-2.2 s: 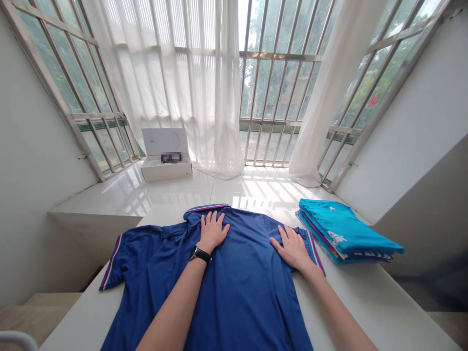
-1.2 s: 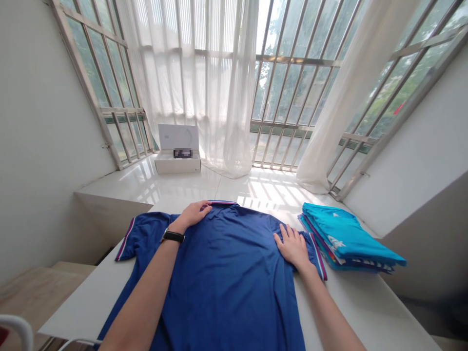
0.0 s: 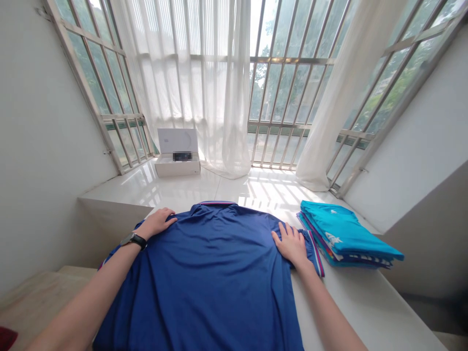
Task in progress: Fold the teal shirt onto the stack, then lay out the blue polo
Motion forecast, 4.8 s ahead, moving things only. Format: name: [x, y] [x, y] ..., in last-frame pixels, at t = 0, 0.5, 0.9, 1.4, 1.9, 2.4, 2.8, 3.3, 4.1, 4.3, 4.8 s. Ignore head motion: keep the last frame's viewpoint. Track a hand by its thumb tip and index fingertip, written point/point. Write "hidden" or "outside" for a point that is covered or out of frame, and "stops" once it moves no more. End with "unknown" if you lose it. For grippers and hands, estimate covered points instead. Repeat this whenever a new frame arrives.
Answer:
blue polo shirt with striped trim: [212, 281] [212, 278] [211, 278] [209, 282] [211, 275] [214, 272] [217, 271] [219, 269] stops
left hand: [175, 219]/[175, 217] [163, 213]/[163, 214] [157, 215]/[156, 215] [138, 215]/[136, 213] [214, 213]/[212, 209] [220, 220]/[220, 209] [216, 214]/[213, 208] [213, 203]/[208, 208] [210, 201]/[208, 202] [209, 203]/[208, 203] [207, 206]/[206, 203]

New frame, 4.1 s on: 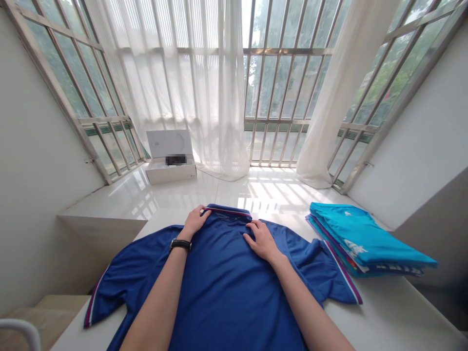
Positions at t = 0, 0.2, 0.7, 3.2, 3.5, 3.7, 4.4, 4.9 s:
blue polo shirt with striped trim: [223, 291] [225, 288] [226, 288] hidden hidden [221, 331] [224, 321] [225, 300]
right hand: [245, 234]/[245, 226] [248, 232]/[250, 227] [245, 237]/[255, 223] unknown

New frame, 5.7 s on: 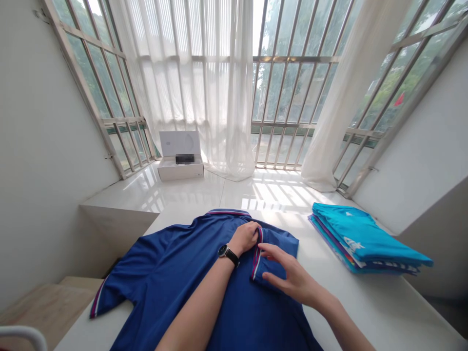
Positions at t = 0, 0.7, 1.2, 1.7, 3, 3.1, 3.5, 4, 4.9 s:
blue polo shirt with striped trim: [223, 291] [221, 287] [220, 286] [221, 286] [221, 286] [221, 288] [222, 289] [223, 291] [246, 289]
left hand: [260, 229]/[262, 230] [263, 237]/[264, 233] [250, 229]/[258, 228] [247, 231]/[255, 229] [251, 229]/[249, 230] [251, 229]/[249, 231] [252, 231]/[249, 232] [251, 231]/[249, 231] [257, 230]/[254, 217]
right hand: [268, 266]/[262, 247] [279, 234]/[279, 233] [275, 234]/[279, 241] [279, 229]/[280, 236] [287, 230]/[283, 230] [287, 229]/[284, 230] [285, 228]/[284, 227] [256, 241]/[253, 233] [278, 239]/[276, 226]

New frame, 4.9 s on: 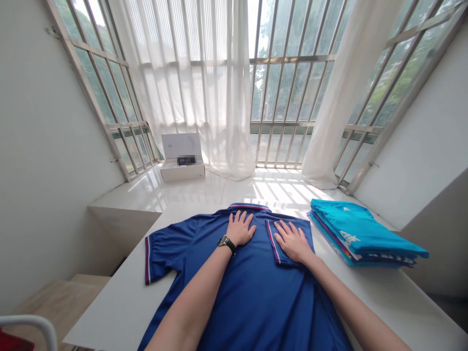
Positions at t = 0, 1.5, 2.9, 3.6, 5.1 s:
left hand: [256, 226]/[253, 214] [258, 225]/[250, 212] [258, 227]/[254, 215] [256, 226]/[256, 221] [169, 244]/[154, 255]

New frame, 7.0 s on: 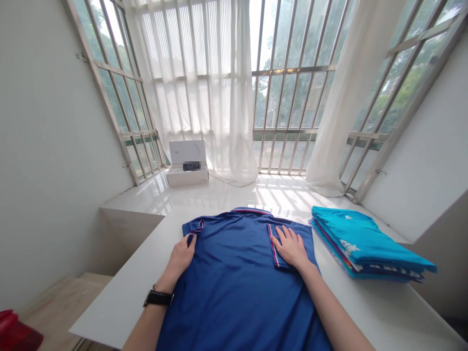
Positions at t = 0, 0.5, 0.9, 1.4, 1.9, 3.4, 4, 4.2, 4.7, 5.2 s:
left hand: [195, 235]/[196, 238] [216, 258]/[220, 245] [215, 260]/[219, 243] [213, 250]/[213, 240] [184, 232]/[190, 233] [218, 256]/[221, 243] [218, 253]/[217, 240] [219, 259]/[221, 243] [221, 260]/[221, 244] [217, 252]/[219, 243]

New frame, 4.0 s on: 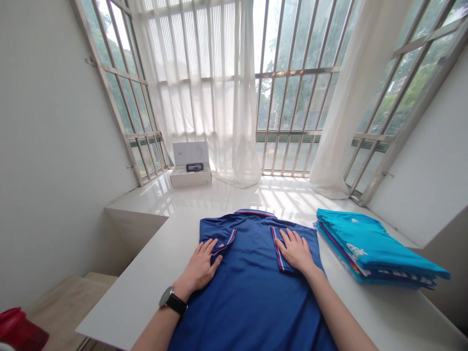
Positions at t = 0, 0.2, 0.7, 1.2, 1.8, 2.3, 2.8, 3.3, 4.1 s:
blue polo shirt with striped trim: [250, 289] [250, 289] [250, 289] [250, 289] [248, 295] [249, 289] [253, 278] stops
left hand: [222, 256]/[221, 242] [223, 261]/[225, 245] [225, 263]/[225, 246] [221, 254]/[223, 245] [220, 253]/[219, 242] [218, 237]/[221, 233] [215, 226]/[216, 221] [211, 225]/[212, 222] [212, 221]/[211, 221]

